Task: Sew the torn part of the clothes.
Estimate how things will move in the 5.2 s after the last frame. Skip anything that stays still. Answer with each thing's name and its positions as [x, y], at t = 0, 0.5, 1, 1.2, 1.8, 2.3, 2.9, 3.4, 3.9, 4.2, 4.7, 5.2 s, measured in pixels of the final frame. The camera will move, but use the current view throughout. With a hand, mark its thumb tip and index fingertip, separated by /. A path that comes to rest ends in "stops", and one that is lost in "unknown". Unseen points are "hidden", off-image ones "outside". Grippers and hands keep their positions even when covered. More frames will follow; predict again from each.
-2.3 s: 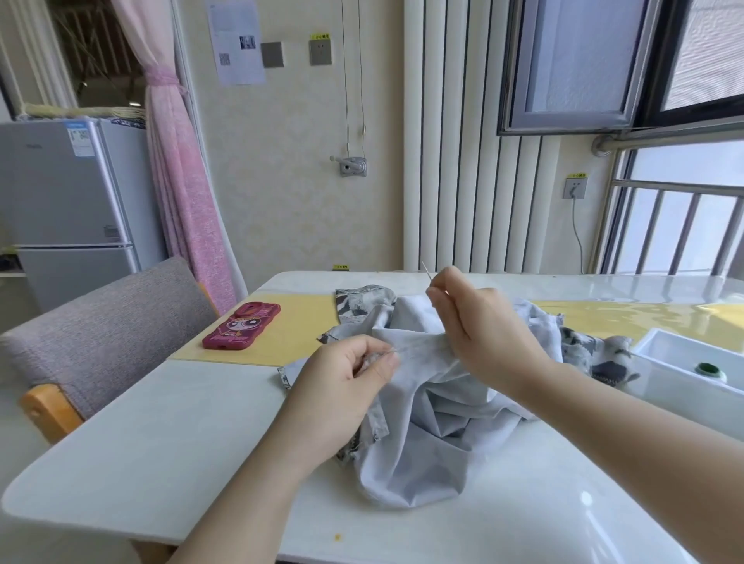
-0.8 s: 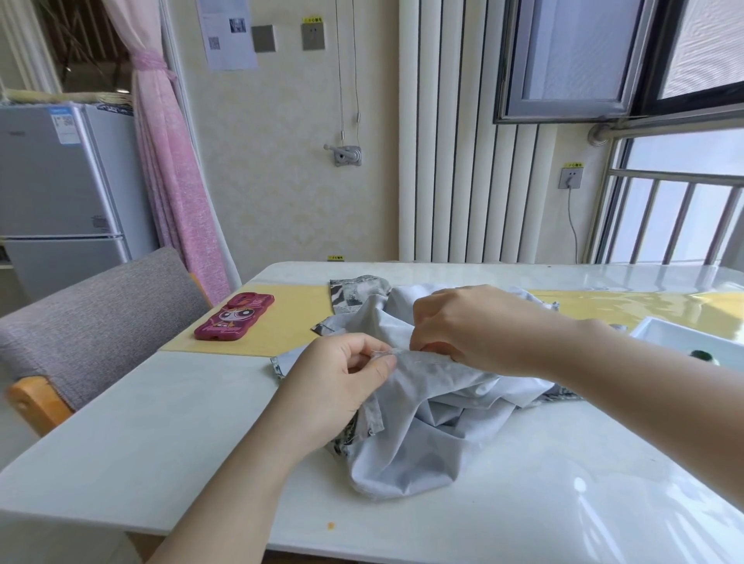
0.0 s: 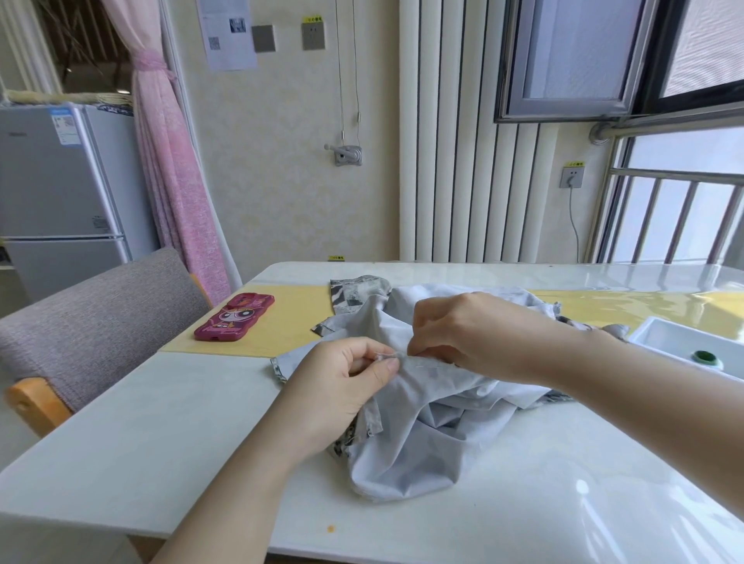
light gray garment with camouflage pattern: [432, 399] [436, 404] [431, 409] [429, 408] [430, 388] [432, 378] [430, 394] [433, 393] [445, 368] stops
sewing needle with white thread: [398, 356] [387, 351] [373, 370] [375, 365] [444, 229] [449, 190] [406, 307] [409, 309] [426, 250] [426, 232] [423, 225] [417, 228]
left hand: [401, 359]/[410, 362] [394, 349]/[405, 349] [394, 358]/[407, 355] [395, 348]/[406, 348] [364, 335]/[380, 349] [353, 328]/[357, 352] [365, 314]/[374, 314] [362, 311]/[373, 315] [350, 336]/[361, 331] [360, 340]/[374, 329] [345, 337]/[361, 335] [393, 340]/[368, 323]
right hand: [435, 353]/[423, 369] [403, 357]/[392, 347] [388, 356]/[381, 357] [385, 352]/[387, 353] [437, 234]/[454, 238] [444, 201]/[462, 193] [407, 324]/[414, 330] [406, 317]/[416, 319] [432, 266]/[428, 274] [434, 248]/[427, 258] [424, 245]/[423, 258] [417, 246]/[415, 260]

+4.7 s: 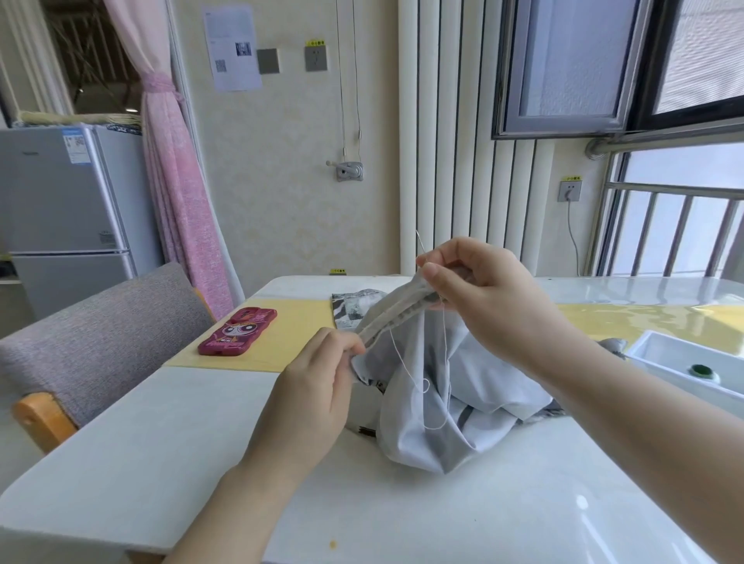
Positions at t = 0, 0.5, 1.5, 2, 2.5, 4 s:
light gray garment with camouflage pattern: [444, 378] [444, 379] [450, 384] [447, 387] [441, 393] [451, 385]
sewing needle with white thread: [421, 244] [415, 248] [443, 267] [441, 275] [440, 279] [444, 292]
left hand: [346, 352]/[362, 350] [393, 355]/[368, 339] [383, 346]/[376, 367] [388, 351]/[394, 358] [351, 342]/[371, 348] [398, 327]/[402, 329]
right hand: [422, 263]/[421, 276] [415, 264]/[414, 278] [444, 281]/[442, 295] [443, 290]/[440, 305] [442, 296]/[439, 309] [442, 302]/[444, 309]

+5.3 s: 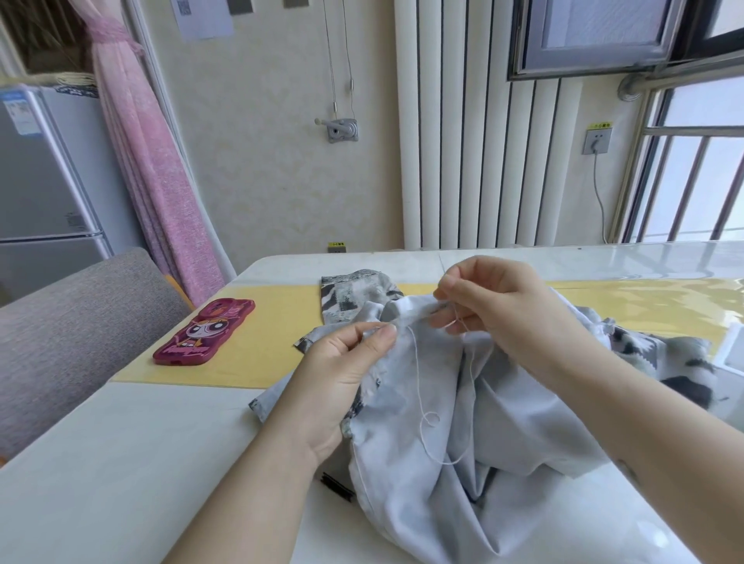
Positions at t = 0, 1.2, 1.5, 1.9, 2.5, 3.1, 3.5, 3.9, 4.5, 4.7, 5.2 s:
sewing needle with white thread: [443, 269] [395, 323] [394, 321] [394, 323] [417, 292] [485, 214] [507, 204] [448, 247] [428, 267] [434, 290] [450, 264]
left hand: [402, 331]/[405, 330] [388, 307]/[387, 309] [382, 314]/[392, 312] [381, 312]/[390, 310] [417, 314]/[421, 311] [414, 327]/[421, 319] [406, 321]/[409, 311] [403, 317]/[408, 309] [411, 349]/[414, 350] [396, 339]/[405, 344] [405, 337]/[411, 345]
right hand: [440, 279]/[440, 293] [402, 326]/[415, 345] [402, 324]/[415, 344] [396, 323]/[406, 322] [416, 283]/[418, 312] [468, 248]/[469, 272] [497, 221]/[495, 232] [451, 247]/[445, 271] [437, 276]/[440, 299] [453, 289]/[458, 316] [423, 335]/[473, 302]

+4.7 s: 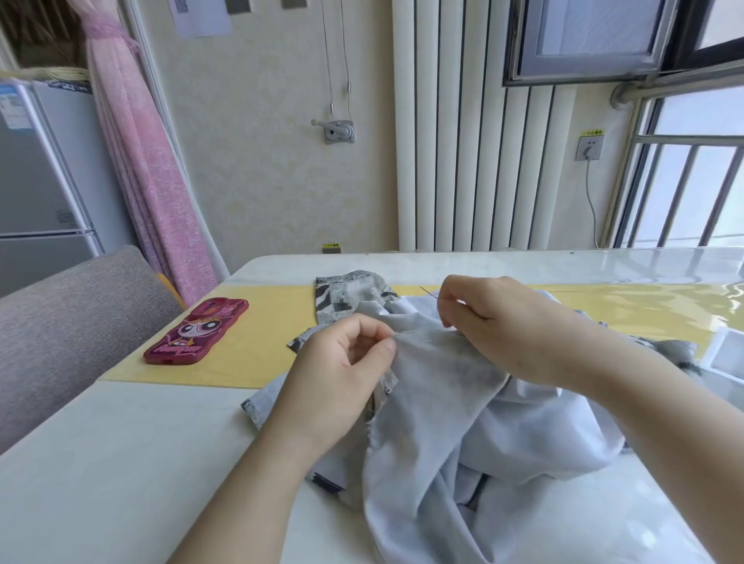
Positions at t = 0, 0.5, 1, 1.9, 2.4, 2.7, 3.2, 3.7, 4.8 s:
sewing needle with white thread: [429, 292] [445, 265] [453, 263] [450, 276] [459, 280] [477, 254] [441, 274] [420, 318] [412, 326]
left hand: [391, 340]/[400, 345] [400, 338]/[406, 346] [380, 346]/[400, 350] [389, 327]/[408, 336] [418, 327]/[412, 333] [417, 326]/[413, 335] [414, 328]/[415, 330] [411, 327]/[413, 325] [410, 335]/[425, 332]
right hand: [448, 291]/[453, 318] [418, 336]/[468, 304] [420, 329]/[478, 301] [425, 343]/[479, 311] [427, 345]/[486, 311] [474, 274]/[505, 287] [456, 283]/[453, 305] [441, 316]/[416, 331] [440, 327]/[411, 339]

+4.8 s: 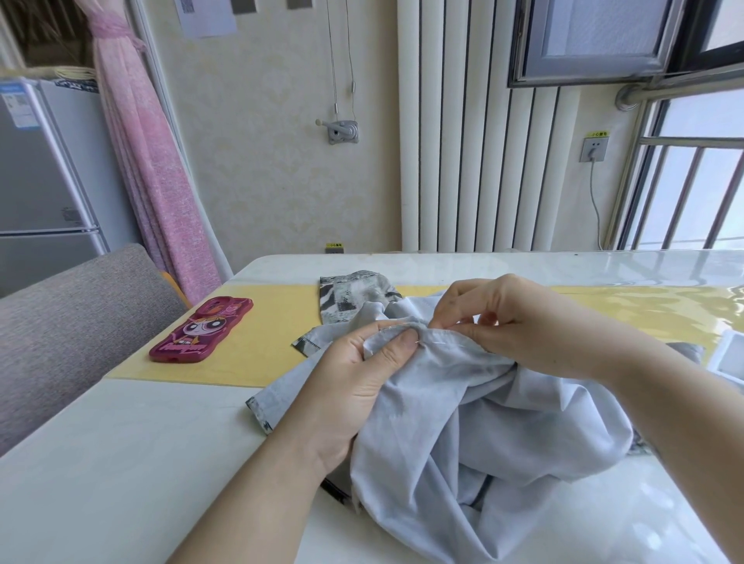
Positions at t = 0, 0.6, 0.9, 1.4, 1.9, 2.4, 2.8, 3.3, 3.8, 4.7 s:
light gray garment with camouflage pattern: [467, 419] [465, 420] [463, 421] [461, 423] [457, 415] [439, 403] [458, 426] [456, 423] [461, 423] [455, 435]
sewing needle with white thread: [418, 326] [408, 320] [396, 314] [396, 322] [439, 271] [437, 264] [409, 299] [378, 319] [443, 300] [385, 318]
left hand: [417, 335]/[431, 332] [416, 329]/[431, 329] [402, 325]/[420, 317] [418, 330]/[424, 328] [364, 327]/[374, 331] [330, 334]/[341, 337] [377, 294]/[375, 310] [357, 303]/[365, 312] [389, 313]/[388, 326] [374, 308]/[385, 311]
right hand: [446, 327]/[418, 339] [444, 321]/[403, 322] [411, 327]/[399, 314] [402, 327]/[404, 332] [440, 287]/[465, 293] [434, 298]/[436, 295] [376, 328]/[396, 333] [381, 320]/[401, 339] [423, 323]/[432, 326] [398, 321]/[391, 354]

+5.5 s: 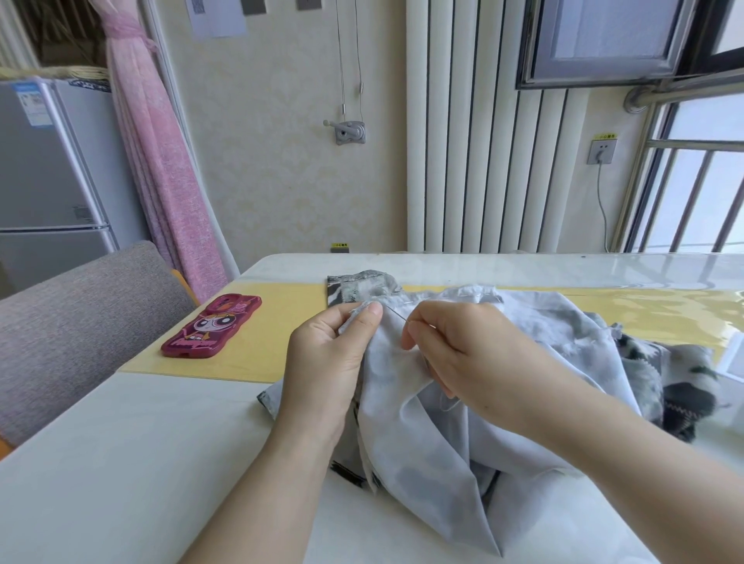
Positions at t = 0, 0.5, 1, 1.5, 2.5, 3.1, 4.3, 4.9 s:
light gray garment with camouflage pattern: [463, 430] [464, 430] [467, 427] [463, 419] [470, 411] stops
sewing needle with white thread: [396, 313] [399, 316] [390, 308] [364, 302] [487, 224] [504, 203] [430, 316] [427, 317]
left hand: [385, 303]/[394, 310] [391, 301]/[396, 310] [384, 305]/[392, 303] [359, 301]/[368, 301] [404, 308]/[411, 302] [397, 309]/[406, 307] [410, 324]/[421, 326] [418, 318]/[423, 324]
right hand: [417, 317]/[408, 347] [419, 318]/[409, 350] [392, 307]/[394, 312] [374, 334]/[380, 319] [471, 229]/[471, 239] [495, 218]/[482, 240] [448, 313]/[437, 333] [441, 319]/[439, 337]

